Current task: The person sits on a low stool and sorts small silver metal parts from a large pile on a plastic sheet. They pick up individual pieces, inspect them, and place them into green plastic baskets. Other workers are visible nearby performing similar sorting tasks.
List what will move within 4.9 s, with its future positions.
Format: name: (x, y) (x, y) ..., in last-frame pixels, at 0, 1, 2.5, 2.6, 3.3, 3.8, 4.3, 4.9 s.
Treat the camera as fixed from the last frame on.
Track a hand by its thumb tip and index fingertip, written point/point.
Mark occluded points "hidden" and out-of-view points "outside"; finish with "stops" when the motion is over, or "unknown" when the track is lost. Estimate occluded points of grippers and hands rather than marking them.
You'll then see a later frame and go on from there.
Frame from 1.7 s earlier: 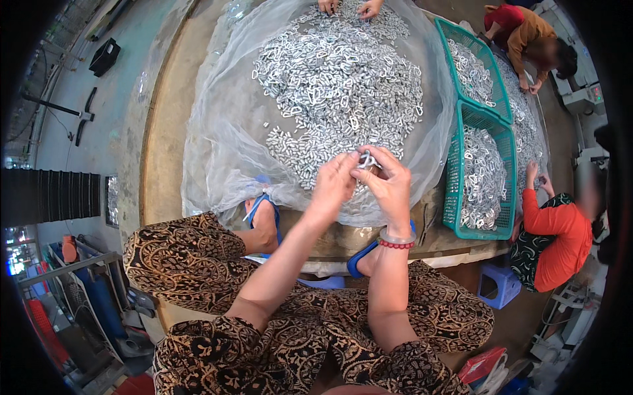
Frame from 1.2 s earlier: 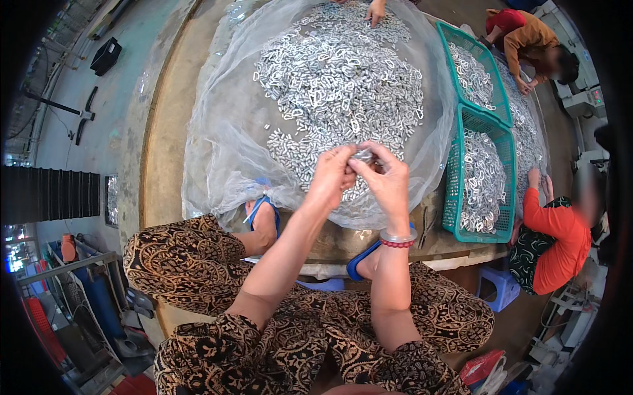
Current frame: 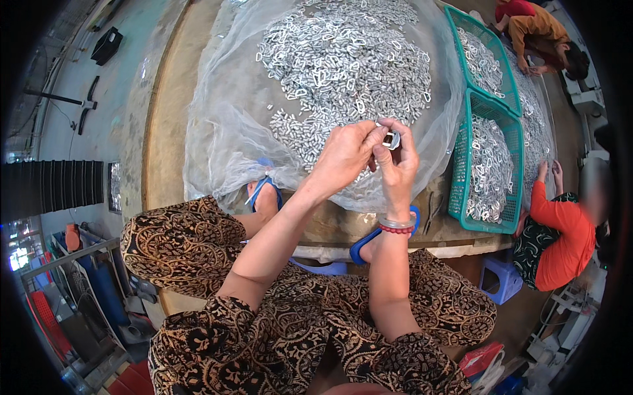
interlocked silver metal links: (391, 139) (462, 198) (454, 232) (456, 235) (468, 180) (465, 155) (461, 133) (443, 142)
left hand: (383, 130)/(379, 147) (450, 195)/(445, 218) (443, 221)/(424, 247) (441, 219)/(422, 246) (458, 187)/(458, 215) (425, 157)/(421, 183) (445, 144)/(437, 126) (430, 138)/(416, 128)
right hand: (373, 146)/(383, 127) (443, 226)/(463, 182) (441, 242)/(449, 214) (442, 240)/(450, 213) (479, 170)/(470, 160) (427, 138)/(429, 143) (494, 99)/(456, 120) (428, 154)/(433, 117)

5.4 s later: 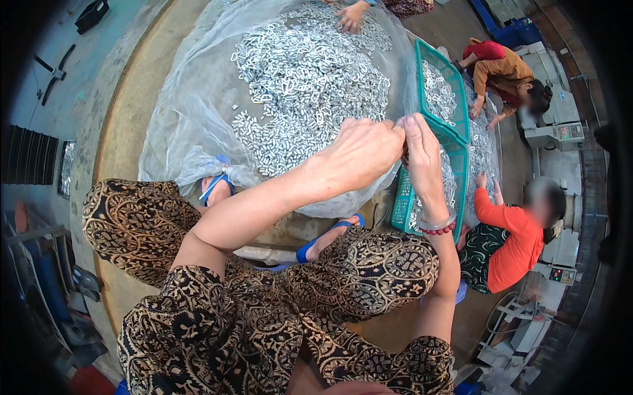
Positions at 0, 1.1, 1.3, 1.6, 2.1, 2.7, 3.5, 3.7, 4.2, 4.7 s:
interlocked silver metal links: hidden (363, 147) (369, 149) (388, 137) (382, 135) (366, 147) (342, 131) (345, 133) (376, 119) (380, 150)
left hand: (399, 145)/(387, 140) (356, 139)/(351, 156) (359, 137)/(355, 155) (374, 138)/(374, 161) (385, 144)/(379, 162) (361, 144)/(357, 147) (332, 126)/(328, 152) (334, 131)/(324, 160) (338, 159)/(328, 133) (373, 144)/(369, 133)
right hand: (410, 120)/(405, 139) (355, 164)/(356, 129) (356, 155)/(366, 138) (377, 127)/(381, 130) (383, 104)/(381, 127) (375, 142)/(360, 128) (336, 144)/(330, 118) (337, 143)/(333, 122) (394, 110)/(368, 109) (389, 125)/(363, 138)

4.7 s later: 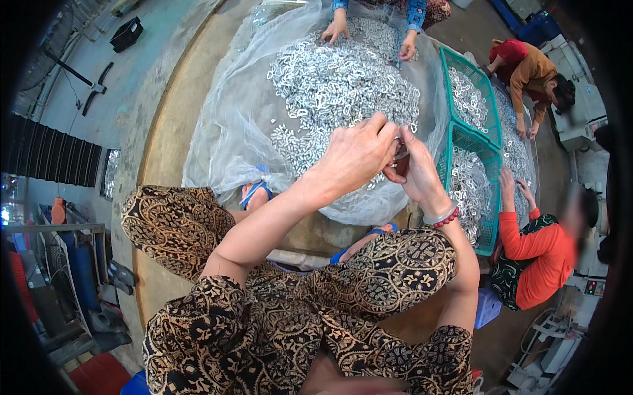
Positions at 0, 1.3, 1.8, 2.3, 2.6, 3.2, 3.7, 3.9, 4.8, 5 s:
interlocked silver metal links: (400, 150) hidden hidden hidden (401, 246) (417, 217) (399, 213) (409, 218) hidden hidden
left hand: (392, 145)/(388, 134) (411, 175)/(406, 167) (418, 222)/(418, 214) (399, 236)/(401, 230) (368, 176)/(366, 173) (393, 200)/(389, 215) (398, 210)/(392, 222) (408, 220)/(405, 222) (352, 154)/(362, 149) (342, 153)/(354, 148)
right hand: (407, 127)/(384, 141) (426, 143)/(421, 155) (442, 204)/(432, 212) (423, 222)/(416, 230) (419, 234)/(408, 239) (406, 215)/(405, 205) (405, 212)/(399, 210) (416, 213)/(410, 216) (392, 173)/(393, 163) (387, 151)/(385, 141)

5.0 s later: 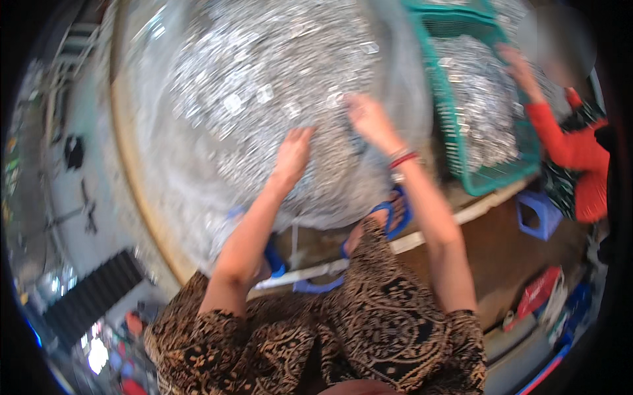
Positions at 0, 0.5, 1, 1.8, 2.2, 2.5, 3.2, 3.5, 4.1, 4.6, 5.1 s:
handful of silver metal links: hidden hidden hidden hidden hidden (251, 158) (239, 153) (234, 150) (252, 145) (266, 141) (250, 142)
left hand: (303, 144)/(312, 129) (284, 122)/(276, 118) (302, 144)/(298, 134) (308, 126)/(295, 124) (292, 149)/(288, 148) (243, 140)/(250, 150) (271, 144)/(269, 141) (225, 131)/(233, 136) (295, 130)/(299, 120) (266, 129)/(271, 136) (237, 117)/(246, 129)
right hand: (353, 110)/(343, 98) (325, 129)/(324, 120) (329, 161)/(324, 147) (324, 122)/(330, 109) (341, 136)/(347, 123) (343, 123)/(337, 121) (365, 117)/(364, 118) (345, 132)/(349, 124) (350, 130)/(356, 140) (339, 134)/(345, 129) (347, 136)/(348, 134)

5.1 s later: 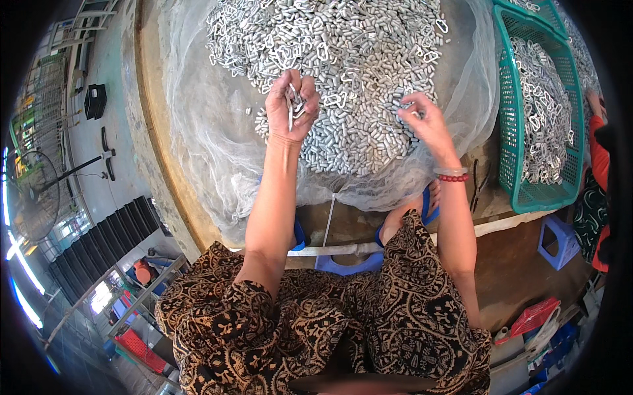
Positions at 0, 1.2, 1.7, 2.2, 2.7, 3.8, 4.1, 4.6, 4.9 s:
handful of silver metal links: (294, 105) hidden hidden hidden (409, 136) (455, 140) (562, 158) hidden hidden
small bunch of silver metal links: (408, 109) hidden (423, 134) (428, 137) (412, 142) (457, 142) (561, 162) hidden hidden
left hand: (281, 74)/(291, 89) (320, 106)/(310, 106) (345, 104)/(343, 98) (319, 104)/(320, 100) (406, 152)/(414, 135) (445, 116)/(447, 104) (403, 94)/(410, 83) (390, 113)/(393, 102) (337, 99)/(337, 101)
right hand: (402, 114)/(404, 112) (399, 127)/(401, 120) (431, 127)/(423, 119) (438, 123)/(425, 121) (413, 119)/(393, 113) (470, 116)/(454, 107) (577, 158)/(571, 135) (540, 144)/(549, 132) (405, 80)/(408, 64)

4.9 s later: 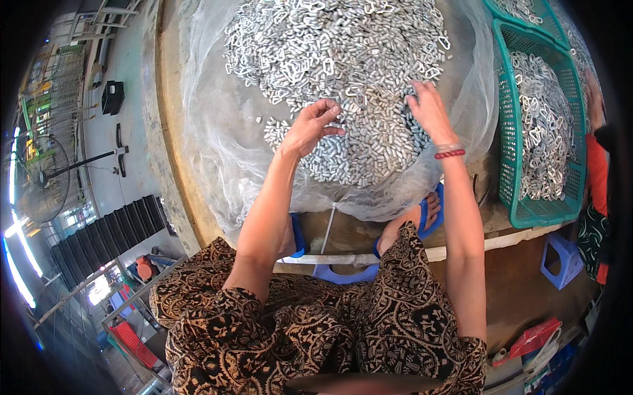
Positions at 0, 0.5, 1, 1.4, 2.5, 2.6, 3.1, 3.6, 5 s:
few silver oval metal links: hidden (313, 115) (315, 119) (316, 123) hidden hidden hidden (276, 119) hidden
few silver oval metal links: hidden hidden (403, 116) (400, 120) hidden hidden (419, 131) hidden hidden
left hand: (340, 111)/(341, 114) (314, 93)/(323, 108) (327, 112)/(324, 107) (316, 103)/(322, 106) (355, 112)/(345, 98) (358, 110)/(352, 97) (321, 106)/(316, 88) (277, 118)/(285, 97) (286, 109)/(285, 111)
right hand: (408, 95)/(410, 80) (374, 120)/(369, 112) (399, 108)/(401, 112) (409, 115)/(400, 113) (396, 116)/(407, 105) (393, 119)/(403, 105) (415, 116)/(419, 124) (358, 115)/(361, 105) (374, 117)/(372, 106)

